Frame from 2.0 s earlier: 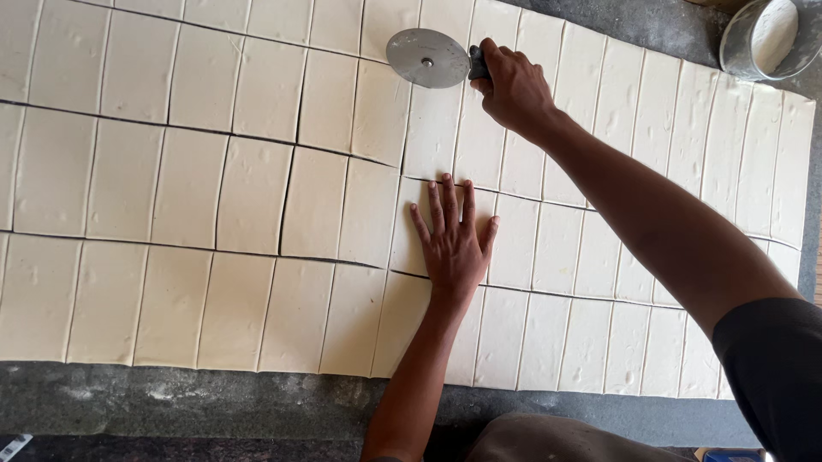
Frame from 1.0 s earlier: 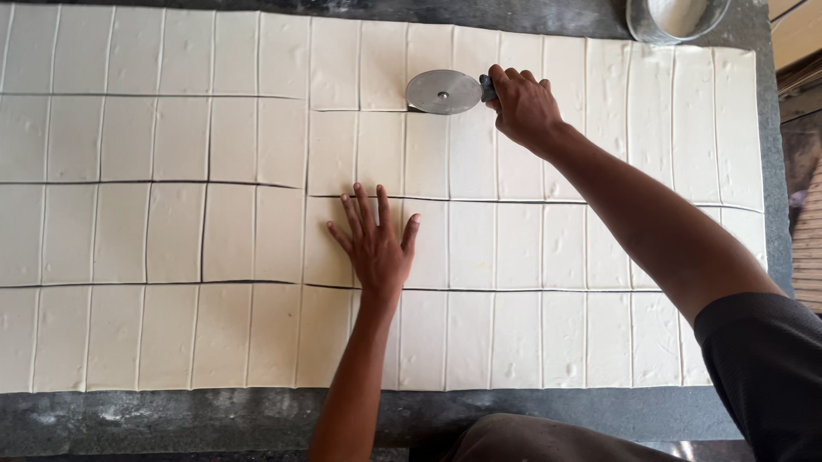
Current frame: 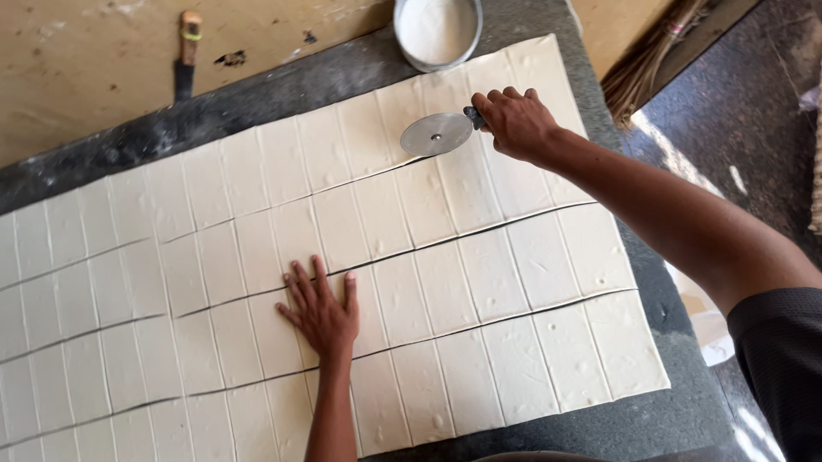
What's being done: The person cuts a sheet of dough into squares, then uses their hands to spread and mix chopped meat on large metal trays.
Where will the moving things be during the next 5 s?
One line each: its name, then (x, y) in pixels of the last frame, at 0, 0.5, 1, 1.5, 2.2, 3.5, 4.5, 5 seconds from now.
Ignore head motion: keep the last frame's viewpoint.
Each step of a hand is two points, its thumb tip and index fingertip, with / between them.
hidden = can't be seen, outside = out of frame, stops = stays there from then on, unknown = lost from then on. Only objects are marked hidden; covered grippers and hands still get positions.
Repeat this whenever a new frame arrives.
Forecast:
pizza wheel cutter with black handle: (453, 128) (546, 101) (609, 71) (331, 122) (153, 141) (164, 134) (299, 90) (417, 98)
left hand: (350, 277)/(312, 258) (350, 275)/(312, 256) (349, 274)/(311, 256) (339, 282)/(301, 265) (206, 272)/(180, 250) (205, 271)/(178, 249) (211, 270)/(184, 247) (166, 221)/(156, 207)
right hand: (488, 127)/(488, 114) (586, 100)/(588, 88) (644, 83)/(646, 58) (359, 138)/(371, 113) (178, 145)/(173, 128) (188, 132)/(173, 110) (325, 80)/(308, 59) (430, 100)/(434, 98)

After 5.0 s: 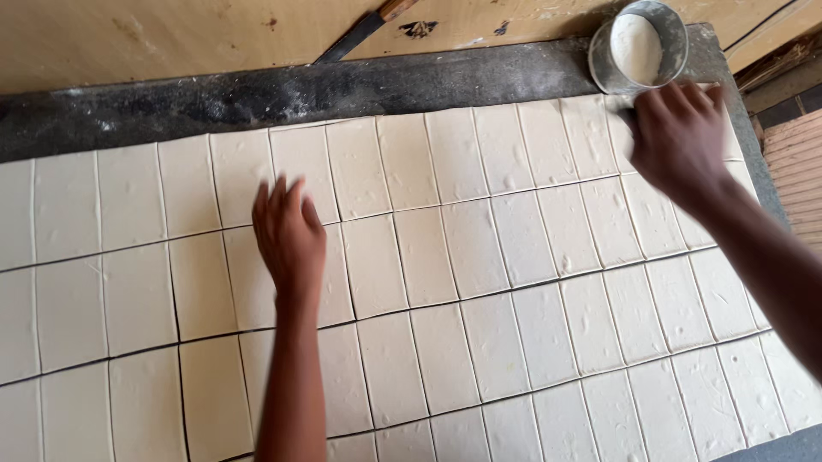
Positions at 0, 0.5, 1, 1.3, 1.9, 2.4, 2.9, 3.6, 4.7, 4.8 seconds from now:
pizza wheel cutter with black handle: (624, 115) (777, 308) (671, 353) (675, 389) outside outside outside outside outside outside
thin strip of dough trimming: (308, 124) (287, 130) outside outside hidden hidden hidden hidden hidden hidden
left hand: (305, 203)/(299, 184) (282, 130)/(283, 133) (510, 359)/(507, 344) (577, 413)/(572, 399) outside outside outside outside outside outside
right hand: (644, 120)/(649, 119) (775, 371)/(788, 377) (702, 368)/(714, 363) (694, 441)/(689, 420) outside outside outside outside outside outside

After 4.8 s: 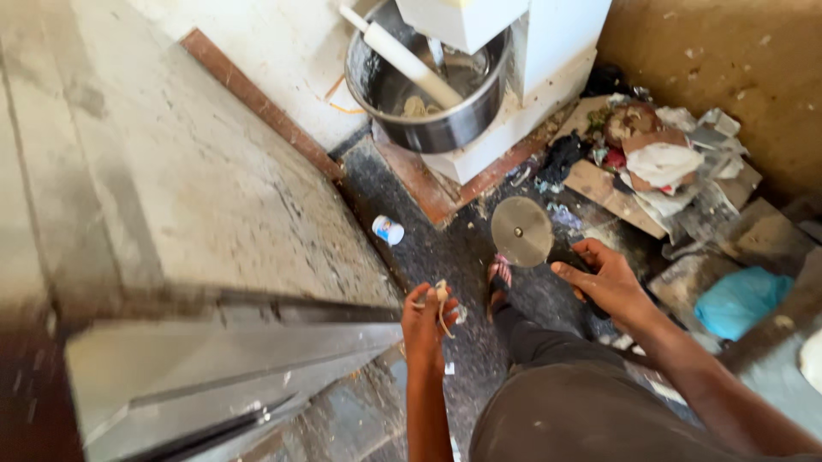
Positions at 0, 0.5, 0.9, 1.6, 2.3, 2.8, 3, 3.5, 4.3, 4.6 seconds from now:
pizza wheel cutter with black handle: (537, 244) (462, 31) (508, 32) (722, 24) hidden hidden hidden hidden hidden hidden
thin strip of dough trimming: (441, 300) (385, 142) (388, 48) hidden hidden hidden hidden hidden hidden hidden
left hand: (431, 290)/(427, 284) (377, 125)/(374, 132) (390, 41)/(377, 48) (536, 73)/(540, 81) (680, 99)/(674, 102) (684, 104)/(682, 106) (681, 98)/(674, 107) (690, 151)/(687, 162) (674, 396)/(671, 399) outside
right hand: (554, 264)/(563, 257) (477, 67)/(490, 56) (508, 53)/(521, 53) (713, 50)/(750, 52) unknown

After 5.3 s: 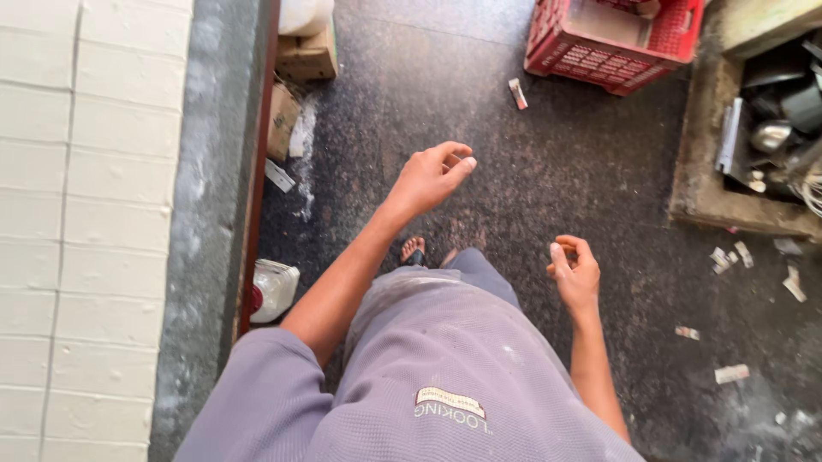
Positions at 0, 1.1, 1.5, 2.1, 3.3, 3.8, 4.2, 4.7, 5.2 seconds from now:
left hand: (469, 165)/(465, 153) outside (753, 113)/(740, 118) outside outside outside outside outside outside
right hand: (553, 249)/(555, 243) (658, 189)/(646, 188) (734, 238)/(720, 232) outside outside outside outside outside outside

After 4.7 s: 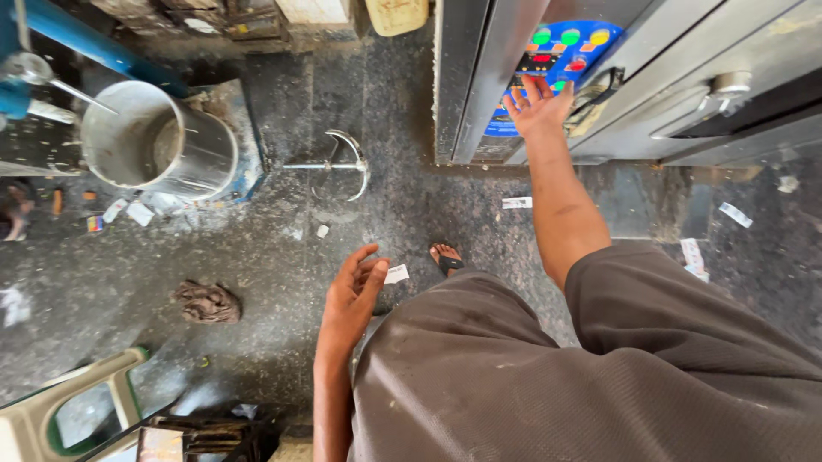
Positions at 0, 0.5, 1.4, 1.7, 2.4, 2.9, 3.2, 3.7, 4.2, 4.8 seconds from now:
left hand: (381, 268)/(375, 248) (395, 248)/(384, 233) (428, 229)/(415, 212) (425, 230)/(412, 214) (426, 237)/(411, 222) (427, 242)/(413, 227) (420, 250)/(406, 233) (422, 254)/(409, 237) (412, 255)/(399, 238) (433, 240)/(422, 224)
right hand: (571, 79)/(534, 72) (565, 78)/(532, 69) (565, 78)/(531, 69) (570, 74)/(532, 68) (570, 75)/(534, 68) (572, 73)/(533, 68) (576, 66)/(533, 68) (577, 71)/(534, 71) (577, 63)/(533, 69) (574, 71)/(532, 69)

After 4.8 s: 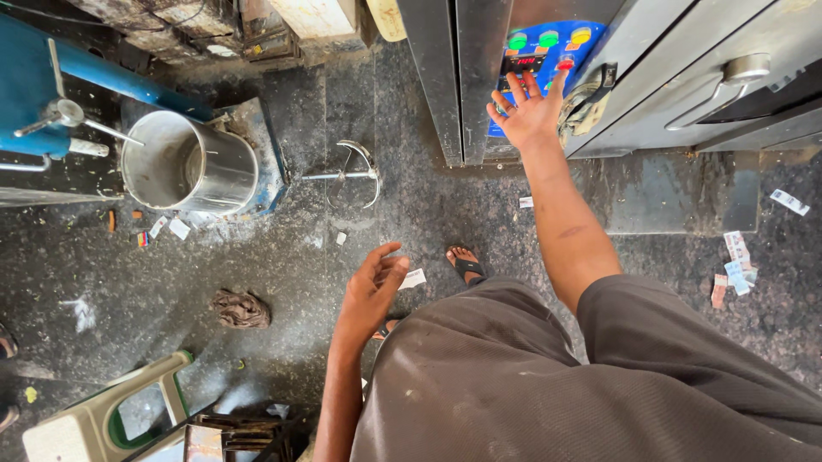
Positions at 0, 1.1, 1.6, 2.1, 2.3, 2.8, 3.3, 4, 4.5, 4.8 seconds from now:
left hand: (403, 263)/(397, 245) (394, 270)/(387, 253) (405, 267)/(398, 249) (419, 262)/(413, 244) (440, 261)/(438, 240) (575, 283)/(577, 262) (739, 254)/(722, 241) (751, 184)/(753, 139) (648, 273)/(622, 228) (524, 331)/(488, 298)
right hand: (565, 71)/(523, 71) (569, 61)/(525, 68) (568, 65)/(527, 64) (571, 106)/(533, 102) (592, 184)/(556, 171) (704, 369)/(670, 331) outside/(789, 289) (787, 327)/(753, 316) outside (737, 300)/(685, 284)

